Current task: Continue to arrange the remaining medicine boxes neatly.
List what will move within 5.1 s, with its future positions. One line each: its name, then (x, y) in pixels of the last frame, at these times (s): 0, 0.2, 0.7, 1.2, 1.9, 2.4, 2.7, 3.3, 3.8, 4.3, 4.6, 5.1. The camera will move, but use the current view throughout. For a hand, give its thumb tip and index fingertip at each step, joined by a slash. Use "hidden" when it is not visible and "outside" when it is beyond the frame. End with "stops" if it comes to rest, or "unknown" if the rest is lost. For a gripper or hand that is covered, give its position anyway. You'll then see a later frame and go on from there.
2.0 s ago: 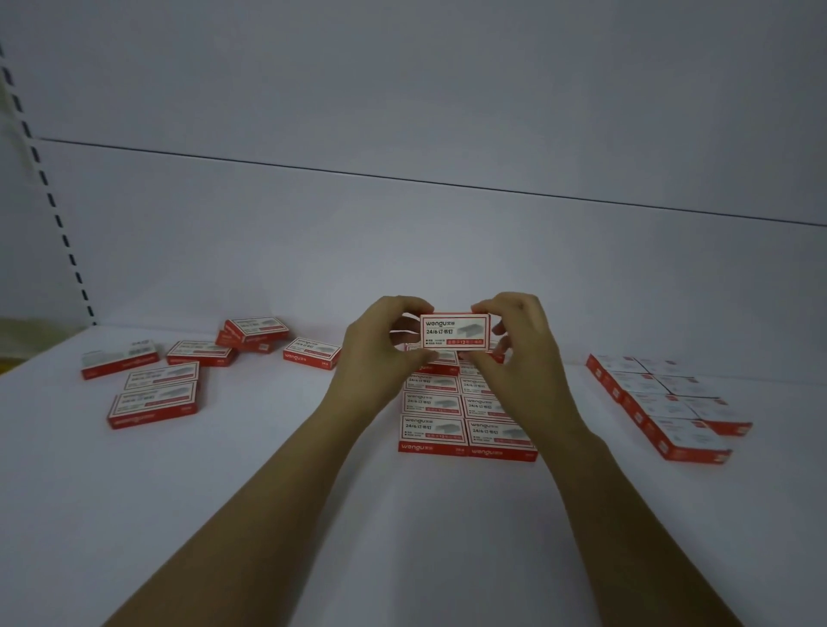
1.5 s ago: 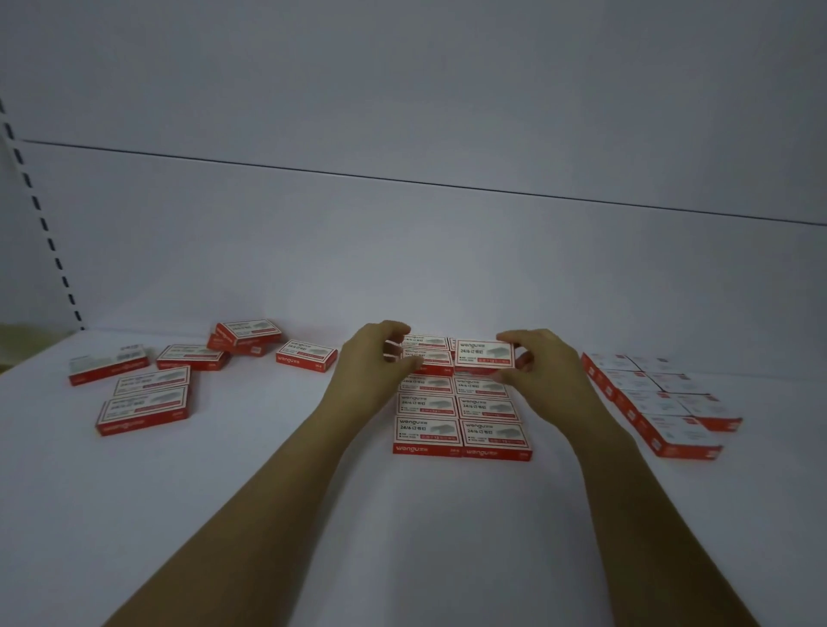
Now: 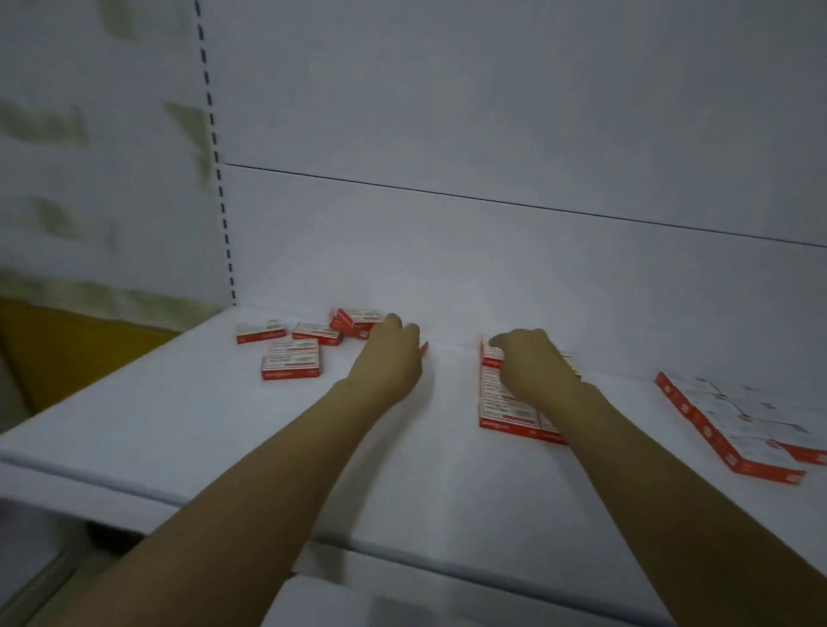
small red and white box: (291, 366) (291, 366) (291, 366) (313, 382) (492, 330) (505, 329) (505, 337) (513, 334) (490, 333) (505, 331) (505, 337) (499, 329)
left hand: (404, 344)/(407, 338) (302, 342)/(306, 332) (170, 375)/(170, 364) (263, 377)/(258, 350) (478, 332)/(475, 305) (488, 339)/(482, 312) (484, 314)/(486, 340) (498, 343)/(495, 332) (493, 363)/(500, 341) (500, 345)/(498, 311) (513, 356)/(515, 317) (488, 336)/(482, 310)
right hand: (511, 358)/(493, 349) (407, 355)/(384, 338) (299, 378)/(293, 371) (323, 389)/(318, 354) (509, 348)/(500, 309) (526, 333)/(526, 305) (528, 318)/(515, 341) (534, 315)/(533, 307) (483, 338)/(487, 302) (505, 353)/(511, 327) (496, 360)/(506, 337) (509, 339)/(516, 310)

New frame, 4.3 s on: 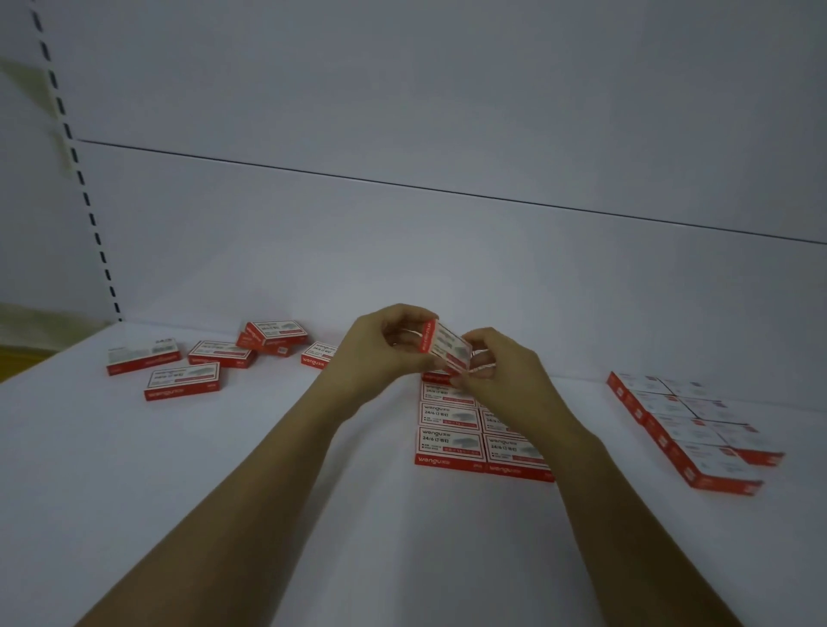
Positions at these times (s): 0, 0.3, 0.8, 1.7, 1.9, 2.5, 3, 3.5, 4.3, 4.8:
small red and white box: (446, 345) (446, 352) (439, 342) (455, 386) (453, 387) (449, 387) (452, 390) stops
small red and white box: (182, 380) (182, 380) (182, 380) (182, 380) (182, 380) (182, 380) (182, 380) (184, 379) (371, 350) (479, 371)
left hand: (440, 363)/(437, 322) (455, 376)/(456, 329) (427, 351)/(420, 320) (436, 396)/(416, 359) (441, 404)/(427, 396) (438, 402)/(443, 393) (284, 386)/(277, 361) (18, 425)/outside (328, 377)/(319, 331) (453, 374)/(456, 350)
right hand: (447, 370)/(454, 339) (438, 378)/(448, 349) (452, 353)/(459, 318) (465, 399)/(466, 366) (465, 398)/(466, 373) (463, 396)/(460, 373) (369, 371)/(365, 352) (197, 386)/(189, 355) (379, 364)/(365, 335) (491, 392)/(489, 344)

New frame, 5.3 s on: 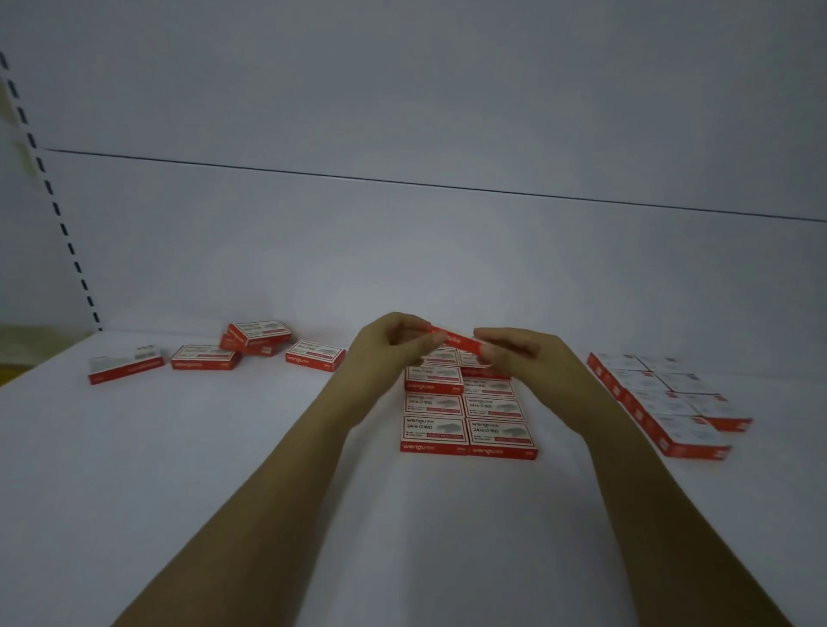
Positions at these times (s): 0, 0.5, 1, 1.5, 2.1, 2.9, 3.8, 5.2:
left hand: (442, 334)/(433, 326) (439, 330)/(431, 364) (445, 363)/(449, 347) (442, 345)/(434, 296) (466, 357)/(459, 325) (439, 348)/(434, 311) (445, 359)/(440, 321) (307, 387)/(298, 362)
right hand: (481, 346)/(472, 330) (480, 330)/(463, 357) (450, 358)/(448, 310) (469, 345)/(476, 307) (476, 348)/(483, 320) (472, 341)/(484, 306) (473, 356)/(477, 317) (400, 356)/(403, 331)

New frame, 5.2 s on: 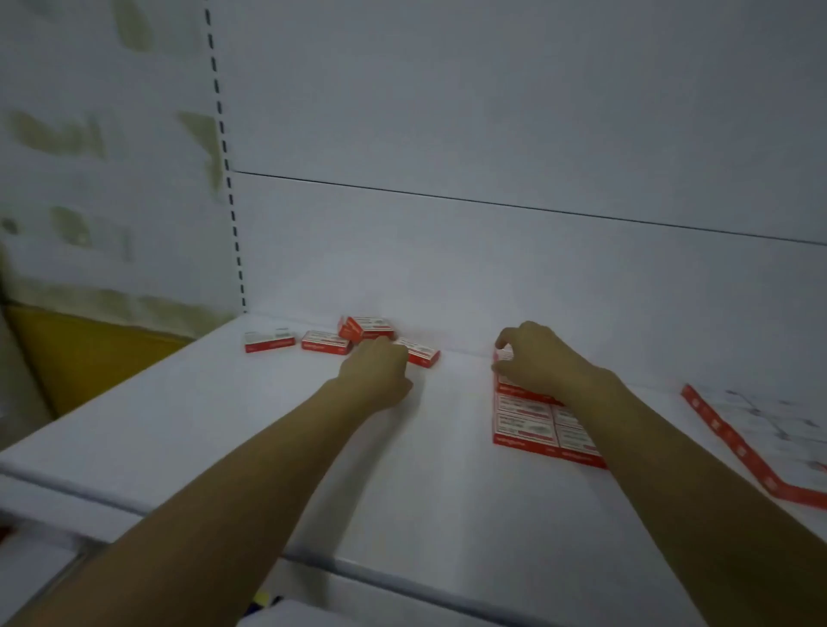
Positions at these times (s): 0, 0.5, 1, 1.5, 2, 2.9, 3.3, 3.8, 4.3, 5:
small red and white box: (419, 352) (419, 352) (429, 344) (518, 343) (523, 340) (526, 355) (527, 349) (513, 349) (539, 357) (540, 337)
left hand: (410, 376)/(401, 354) (292, 374)/(278, 365) (357, 360)/(349, 337) (506, 346)/(501, 317) (508, 351)/(501, 322) (512, 328)/(496, 367) (513, 358)/(516, 354) (509, 376)/(518, 354) (527, 366)/(522, 340) (528, 342)/(520, 327)
right hand: (493, 358)/(496, 337) (412, 353)/(416, 343) (441, 345)/(435, 328) (529, 352)/(526, 325) (536, 348)/(538, 318) (551, 334)/(531, 357) (550, 333)/(543, 317) (500, 363)/(509, 316) (544, 372)/(541, 339) (549, 342)/(557, 328)

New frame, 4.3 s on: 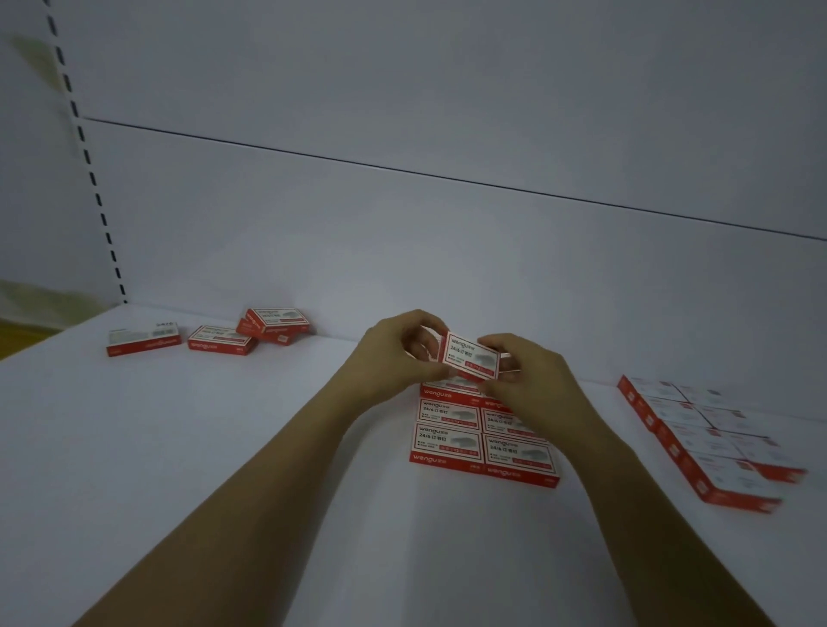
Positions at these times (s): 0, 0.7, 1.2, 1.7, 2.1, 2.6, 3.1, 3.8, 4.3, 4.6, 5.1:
small red and white box: (470, 356) (470, 334) (469, 338) (469, 362) (472, 399) (461, 403) (452, 403) stops
small red and white box: (279, 319) (279, 319) (279, 319) (279, 319) (279, 319) (279, 319) (279, 319) (279, 319) (279, 319) (277, 322) (411, 330)
left hand: (456, 367)/(451, 337) (457, 340)/(446, 323) (455, 350)/(448, 316) (450, 369)/(451, 340) (403, 400)/(397, 362) (423, 412)/(428, 412) (427, 415)/(428, 403) (270, 381)/(276, 362) (141, 362)/(141, 343) (146, 359)/(148, 337) (391, 360)/(385, 311)
right hand: (476, 374)/(474, 335) (480, 340)/(489, 323) (478, 350)/(488, 313) (480, 374)/(483, 335) (479, 421)/(487, 377) (475, 421)/(474, 388) (468, 414)/(468, 387) (368, 358)/(361, 327) (291, 327)/(273, 289) (276, 331)/(281, 308) (405, 341)/(403, 307)

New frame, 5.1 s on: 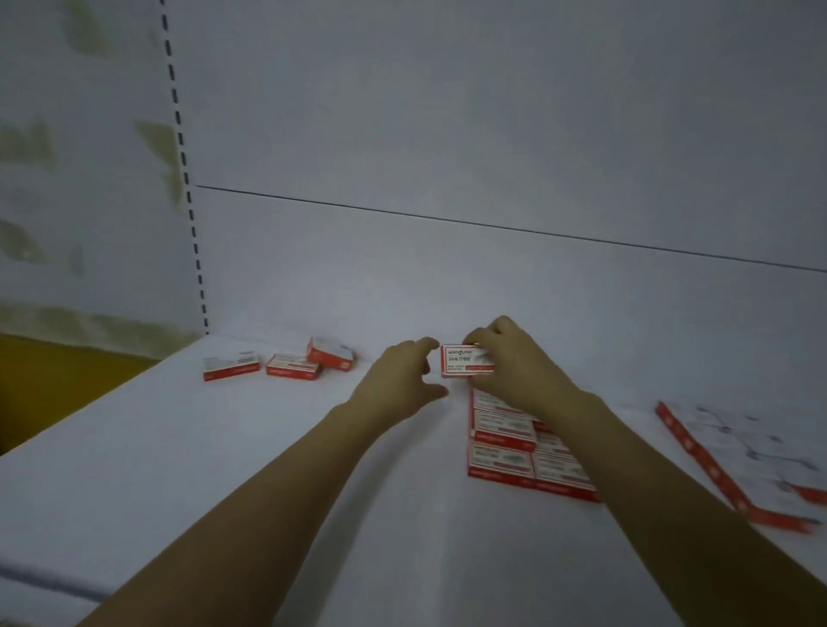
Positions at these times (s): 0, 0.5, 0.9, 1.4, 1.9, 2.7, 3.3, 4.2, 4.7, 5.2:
small red and white box: (467, 359) (517, 389) (521, 379) (522, 391) (531, 381) (529, 373) (533, 391) (526, 380) (542, 392) (582, 445)
left hand: (449, 386)/(441, 343) (496, 393)/(500, 359) (500, 389)/(495, 349) (506, 358)/(496, 404) (511, 389)/(509, 393) (514, 387)/(503, 355) (547, 414)/(538, 374) (514, 389)/(498, 356) (528, 408)/(515, 373) (482, 434)/(466, 417)
right hand: (461, 369)/(458, 339) (531, 402)/(528, 363) (539, 401)/(540, 362) (548, 377)/(524, 393) (552, 376)/(546, 357) (545, 391)/(549, 357) (527, 418)/(525, 383) (533, 392)/(553, 363) (563, 405)/(555, 367) (596, 462)/(596, 423)

